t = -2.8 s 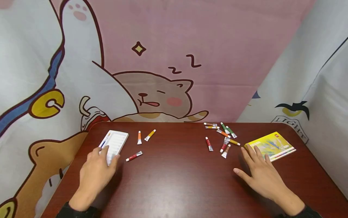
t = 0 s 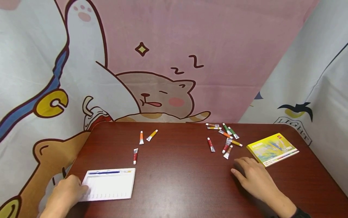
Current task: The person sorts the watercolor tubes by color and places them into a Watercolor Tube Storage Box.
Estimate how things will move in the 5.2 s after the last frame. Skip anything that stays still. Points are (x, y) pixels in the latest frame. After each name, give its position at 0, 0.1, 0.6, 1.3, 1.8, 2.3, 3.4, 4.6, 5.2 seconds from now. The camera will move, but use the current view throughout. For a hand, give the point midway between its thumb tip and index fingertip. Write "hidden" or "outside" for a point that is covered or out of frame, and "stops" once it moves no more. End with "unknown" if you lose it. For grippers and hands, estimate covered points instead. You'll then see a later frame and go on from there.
white plastic paint tube tray with blue brush: (108, 185) (110, 185) (127, 185) (148, 180) (163, 175) (178, 172) (192, 169) stops
left hand: (80, 196) (80, 196) (97, 192) (121, 189) (138, 183) (154, 179) (167, 172) (166, 171) (140, 154)
right hand: (234, 167) (233, 167) (228, 168) (222, 170) (217, 172) (210, 170) (214, 173) stops

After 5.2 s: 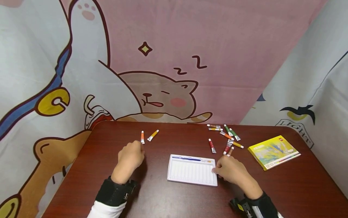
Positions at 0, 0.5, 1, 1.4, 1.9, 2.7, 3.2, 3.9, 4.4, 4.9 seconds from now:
red watercolor tube: (136, 156) (136, 156) (137, 157) (142, 155) (159, 161) (171, 168) stops
left hand: (141, 154) (133, 156) (135, 159) (141, 158) (156, 164) (167, 171) (169, 172) stops

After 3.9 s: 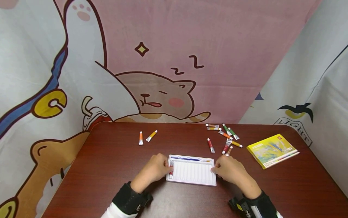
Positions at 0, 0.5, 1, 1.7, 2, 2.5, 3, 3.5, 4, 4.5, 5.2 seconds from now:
red watercolor tube: (210, 145) (210, 145) (210, 145) (210, 145) (210, 145) (210, 145) (210, 145) (210, 145) (202, 146) (188, 160) (184, 156)
left hand: (169, 172) (167, 173) (168, 174) (168, 177) (168, 176) (168, 177) (168, 177) (168, 178) (175, 156) (186, 163) (183, 161)
right hand: (214, 174) (214, 174) (214, 174) (214, 174) (214, 174) (218, 166) (214, 147) (212, 149) (204, 149) (192, 163) (200, 157)

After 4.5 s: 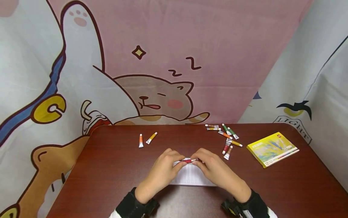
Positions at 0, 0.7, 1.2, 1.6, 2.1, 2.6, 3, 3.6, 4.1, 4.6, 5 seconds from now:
red watercolor tube: (188, 161) (183, 157) (177, 160) (174, 166) (174, 168) (175, 169) stops
left hand: (186, 164) (183, 162) (176, 165) (169, 174) (170, 174) (172, 175) stops
right hand: (192, 164) (200, 157) (215, 169) (215, 174) stops

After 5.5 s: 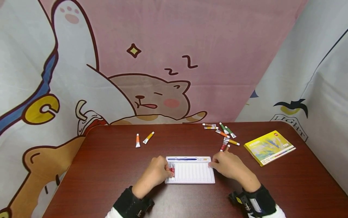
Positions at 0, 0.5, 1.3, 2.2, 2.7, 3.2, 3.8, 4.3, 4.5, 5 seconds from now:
red watercolor tube: (223, 146) (223, 146) (221, 147) (203, 143) (185, 156) (179, 156) (175, 163) (176, 168) stops
left hand: (169, 177) (169, 177) (169, 177) (174, 157) (184, 159) (178, 159) (174, 165) (172, 172) (171, 174) (172, 176)
right hand: (213, 168) (224, 147) (223, 151) (203, 150) (186, 162) (194, 161) (212, 172) stops

